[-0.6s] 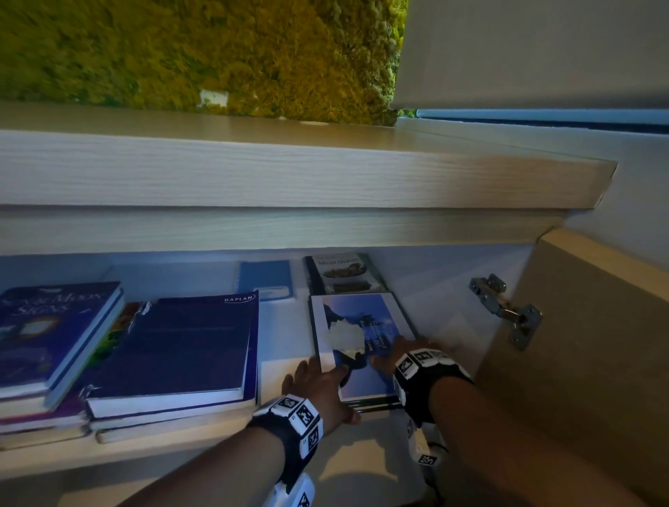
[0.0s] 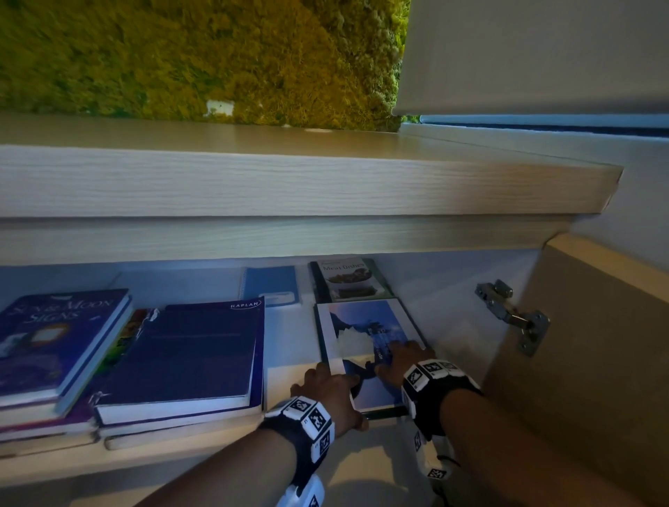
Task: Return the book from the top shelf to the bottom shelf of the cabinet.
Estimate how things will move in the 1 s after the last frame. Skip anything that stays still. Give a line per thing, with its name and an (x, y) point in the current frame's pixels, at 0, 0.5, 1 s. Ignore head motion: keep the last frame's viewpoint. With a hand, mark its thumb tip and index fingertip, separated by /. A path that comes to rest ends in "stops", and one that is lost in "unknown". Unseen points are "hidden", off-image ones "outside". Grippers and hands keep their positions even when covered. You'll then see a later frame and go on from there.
left hand: (366, 429)/(358, 380) (366, 429)/(355, 373) (185, 379)/(189, 361)
right hand: (374, 366)/(396, 341) (375, 366)/(390, 345) (329, 404)/(341, 379)

